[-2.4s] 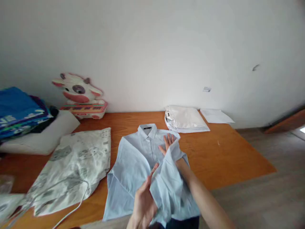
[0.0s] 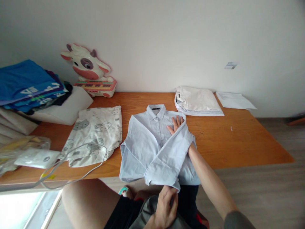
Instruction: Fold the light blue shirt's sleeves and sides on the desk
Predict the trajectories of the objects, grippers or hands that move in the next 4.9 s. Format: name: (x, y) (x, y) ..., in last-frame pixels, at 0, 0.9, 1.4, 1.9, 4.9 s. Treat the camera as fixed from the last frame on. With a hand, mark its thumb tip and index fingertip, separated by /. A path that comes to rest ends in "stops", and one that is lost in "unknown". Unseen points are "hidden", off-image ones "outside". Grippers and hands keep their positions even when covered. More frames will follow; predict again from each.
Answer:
left hand: (176, 196)/(179, 191) (190, 194)/(192, 175) (191, 193)/(193, 174) (162, 195)/(168, 185) (136, 166)/(138, 170)

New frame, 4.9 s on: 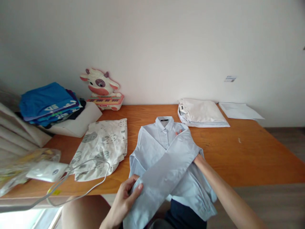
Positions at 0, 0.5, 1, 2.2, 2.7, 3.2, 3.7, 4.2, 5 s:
left hand: (141, 182)/(142, 186) (135, 177)/(136, 177) (133, 186)/(132, 191) (123, 186)/(120, 175) (139, 199)/(133, 178) (196, 222)/(200, 221) (170, 204)/(173, 204) (161, 199)/(163, 190) (126, 198)/(126, 197)

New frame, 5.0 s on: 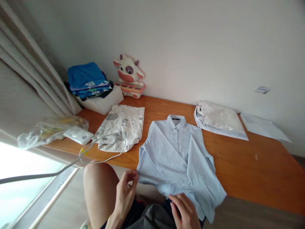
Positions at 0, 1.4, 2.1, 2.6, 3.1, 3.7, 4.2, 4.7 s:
left hand: (137, 175)/(137, 174) (147, 179)/(147, 180) (172, 148)/(168, 145) (161, 138)/(159, 140) (153, 130)/(150, 125) (154, 124)/(156, 121) (150, 134)/(148, 127) (139, 176)/(136, 175)
right hand: (175, 203)/(168, 197) (178, 151)/(180, 147) (186, 191)/(175, 176) (136, 216)/(129, 207) (129, 214)/(127, 219) (135, 202)/(133, 191) (133, 216)/(129, 211) (149, 139)/(141, 137)

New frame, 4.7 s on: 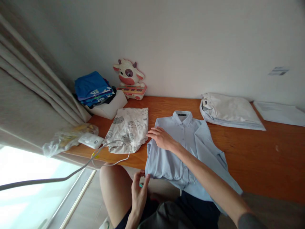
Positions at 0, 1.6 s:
left hand: (149, 176)/(146, 175) (193, 193)/(194, 196)
right hand: (155, 139)/(147, 138) (216, 170)/(215, 163)

